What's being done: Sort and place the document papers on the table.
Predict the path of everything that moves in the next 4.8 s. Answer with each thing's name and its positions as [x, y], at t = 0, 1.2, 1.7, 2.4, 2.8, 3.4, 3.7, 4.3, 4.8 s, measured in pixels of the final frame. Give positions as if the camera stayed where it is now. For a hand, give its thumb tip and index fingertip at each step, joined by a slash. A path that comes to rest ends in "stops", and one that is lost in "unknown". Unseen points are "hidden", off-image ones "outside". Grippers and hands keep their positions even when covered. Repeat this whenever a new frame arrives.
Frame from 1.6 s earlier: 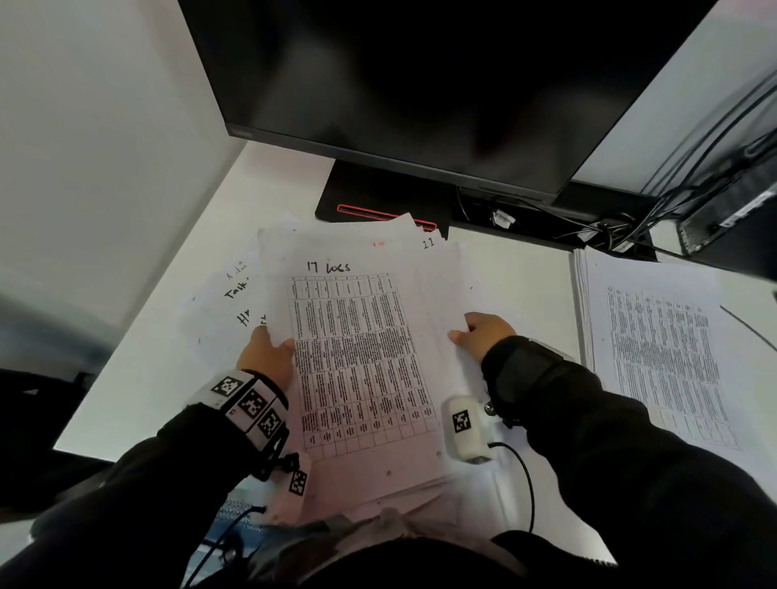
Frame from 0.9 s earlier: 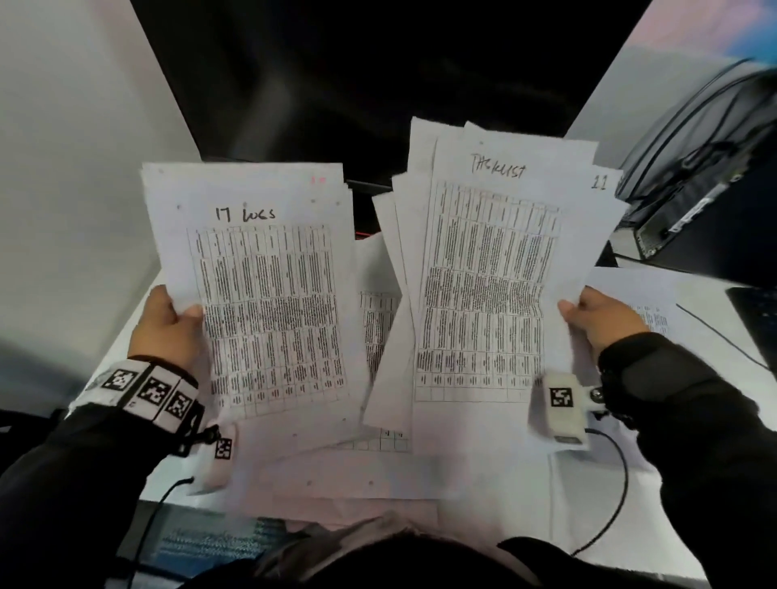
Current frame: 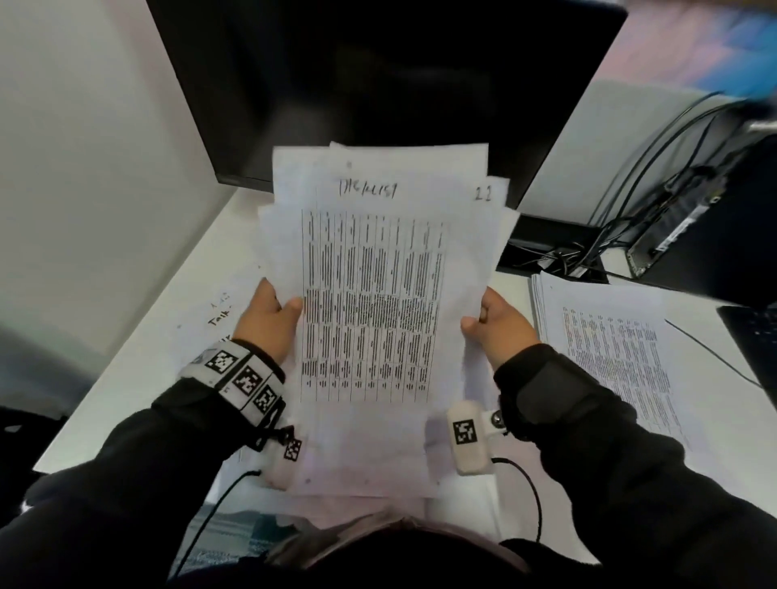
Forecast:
paper bundle headed "TASKLIST 11": [380, 310] [379, 249] [382, 258] [380, 256] [376, 249] [370, 253] [368, 252] [378, 227] [370, 234]
left hand: [296, 296]/[293, 282] [314, 214]/[280, 179] [313, 250]/[306, 231] [296, 235]/[285, 215] [303, 249]/[291, 231] [296, 215]/[221, 128] [278, 165]/[288, 135] [284, 215]/[287, 197] [285, 264]/[288, 248]
right hand: [465, 320]/[455, 296] [490, 172]/[540, 115] [466, 181]/[501, 82] [461, 261]/[470, 233] [469, 190]/[541, 108] [457, 192]/[474, 100] [455, 227]/[471, 190] [466, 220]/[469, 199] [450, 272]/[450, 247]

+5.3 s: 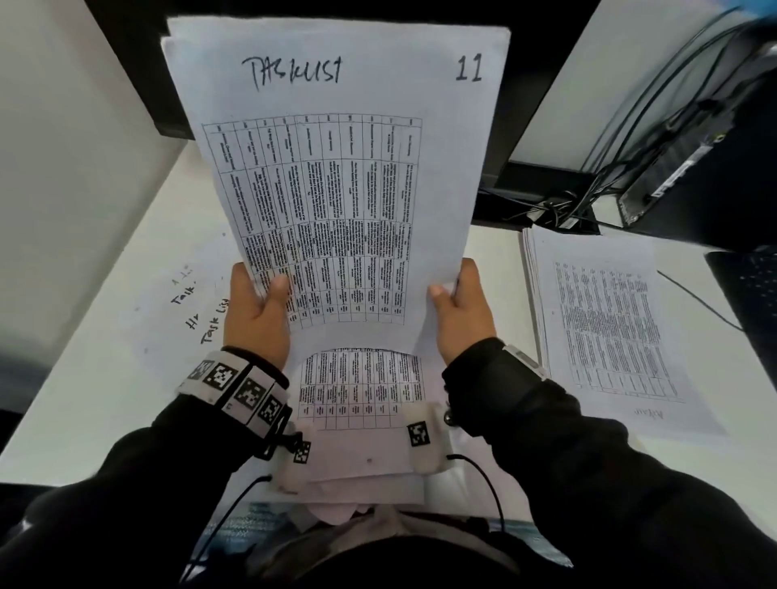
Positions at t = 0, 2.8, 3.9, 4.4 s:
paper bundle headed "TASKLIST 11": [340, 200] [594, 311] stops
paper bundle with untitled printed table: [362, 379] [362, 379] [296, 320] [345, 302]

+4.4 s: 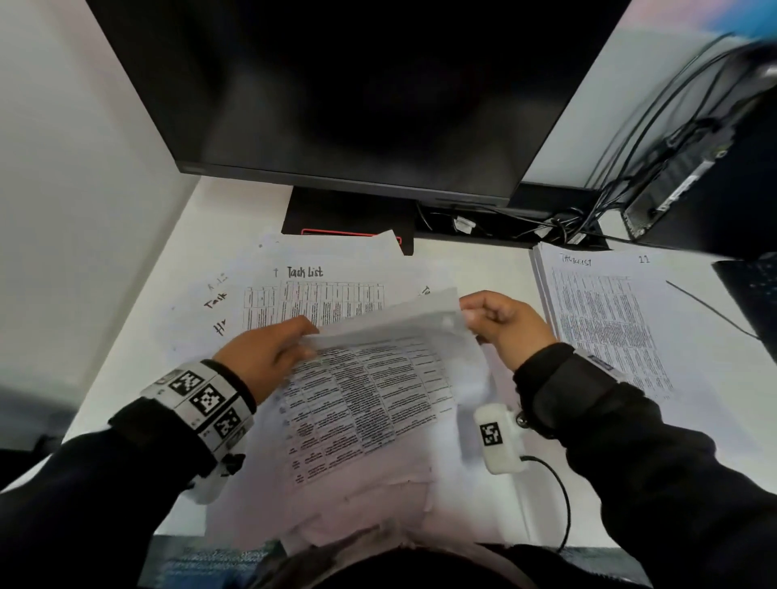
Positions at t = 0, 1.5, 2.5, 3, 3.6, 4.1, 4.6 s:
paper bundle with untitled printed table: [370, 330] [348, 376] [358, 360] [375, 376] [340, 382] [385, 381] [363, 387]
left hand: [316, 345]/[315, 342] [296, 343]/[285, 334] [294, 340]/[290, 322] [312, 370]/[299, 342] [268, 381]/[242, 363] [323, 386]/[324, 376] [226, 394]/[206, 372]
right hand: [469, 319]/[454, 313] [502, 312]/[490, 301] [489, 304]/[471, 317] [449, 324]/[470, 316] [410, 371]/[421, 356] [439, 358]/[446, 353] [420, 344]/[425, 340]

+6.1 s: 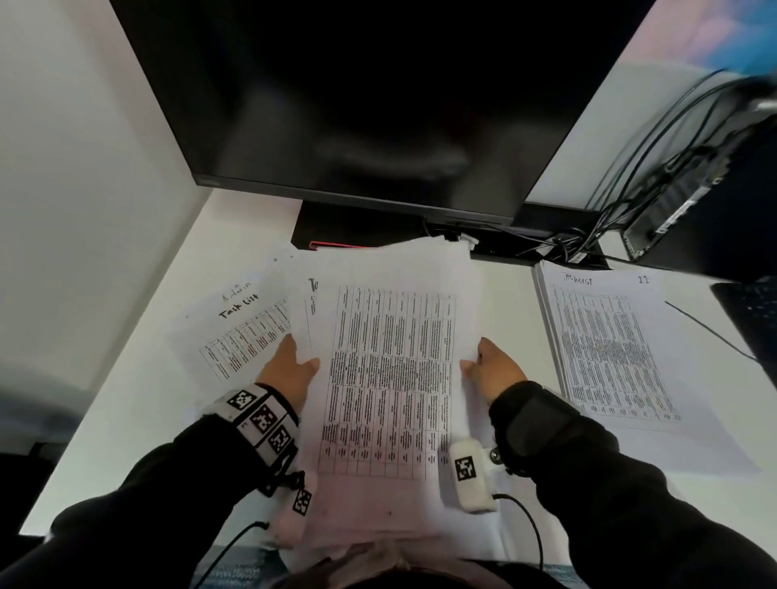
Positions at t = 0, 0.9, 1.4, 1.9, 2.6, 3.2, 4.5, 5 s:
paper bundle with untitled printed table: [388, 383] [406, 242] [398, 247] [391, 247] [395, 250] [464, 248] hidden hidden
left hand: [317, 356]/[287, 334] [309, 226]/[304, 199] [346, 255]/[300, 209] [312, 247]/[304, 217] [337, 298]/[311, 275] [411, 305]/[411, 285] unknown
right hand: [465, 359]/[464, 362] [509, 252]/[511, 221] [538, 177]/[591, 98] [473, 230]/[518, 174] [462, 319]/[454, 294] [545, 320]/[548, 289] unknown

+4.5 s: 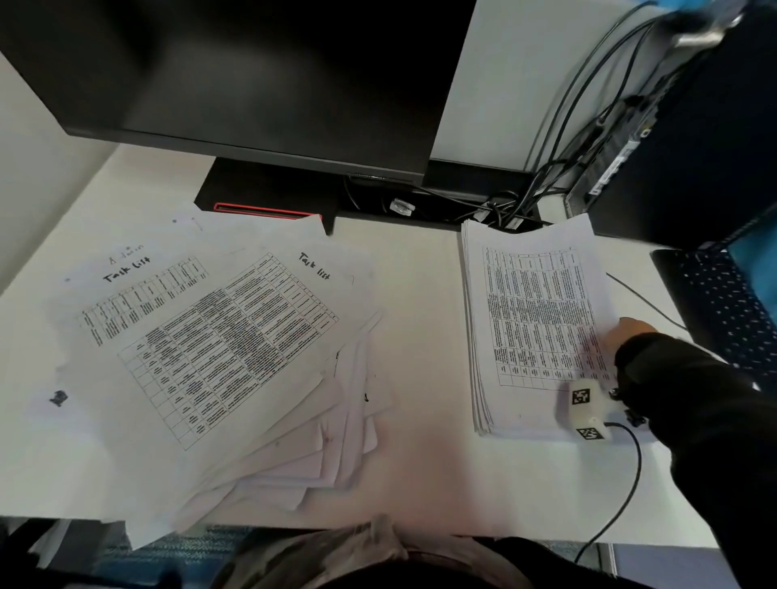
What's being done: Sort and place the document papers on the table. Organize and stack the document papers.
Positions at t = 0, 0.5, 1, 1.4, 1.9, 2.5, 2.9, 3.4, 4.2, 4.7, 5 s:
paper bundle headed "Task list": [233, 350] [233, 350] [233, 350] [241, 357] [132, 358] [183, 349] [194, 341] [247, 359] [245, 365] [255, 355] [261, 353]

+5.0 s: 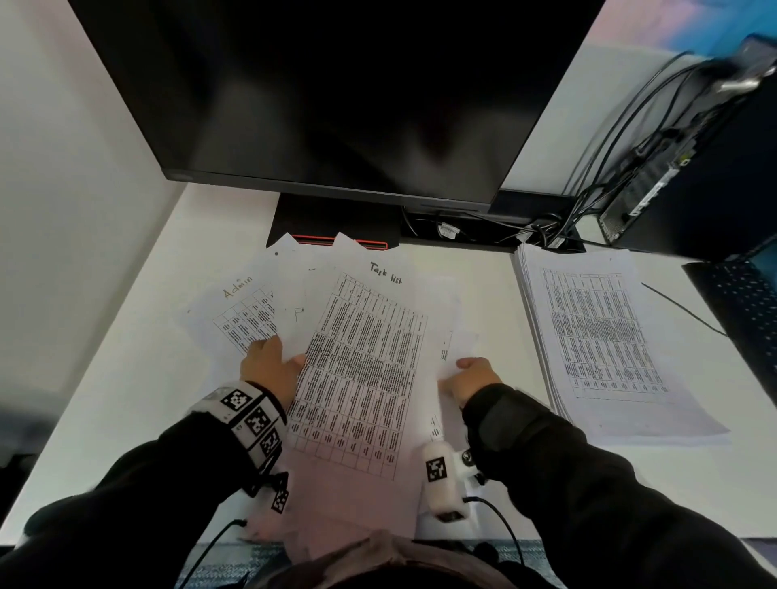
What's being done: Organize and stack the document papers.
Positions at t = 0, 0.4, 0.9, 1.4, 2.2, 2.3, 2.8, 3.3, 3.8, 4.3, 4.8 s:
paper bundle headed "Task list": [361, 376] [350, 382] [364, 343] [360, 386] [394, 201] [396, 203] [403, 216] [384, 252] [391, 238] [397, 248] [404, 237]
left hand: [298, 354]/[283, 352] [292, 352]/[287, 338] [316, 374]/[316, 344] [306, 359]/[293, 334] [288, 243]/[272, 193] [298, 230]/[278, 183] [309, 186]/[298, 133] [310, 255]/[303, 231] [302, 238]/[290, 205] [320, 270]/[307, 250] [330, 284]/[333, 280]
right hand: [444, 382]/[458, 368] [448, 382]/[445, 380] [447, 377]/[450, 379] [447, 378]/[445, 387] [494, 247]/[499, 208] [494, 242]/[506, 198] [511, 214]/[526, 160] [488, 228]/[483, 223] [478, 251]/[479, 230] [463, 286]/[469, 265] [480, 298]/[472, 278]

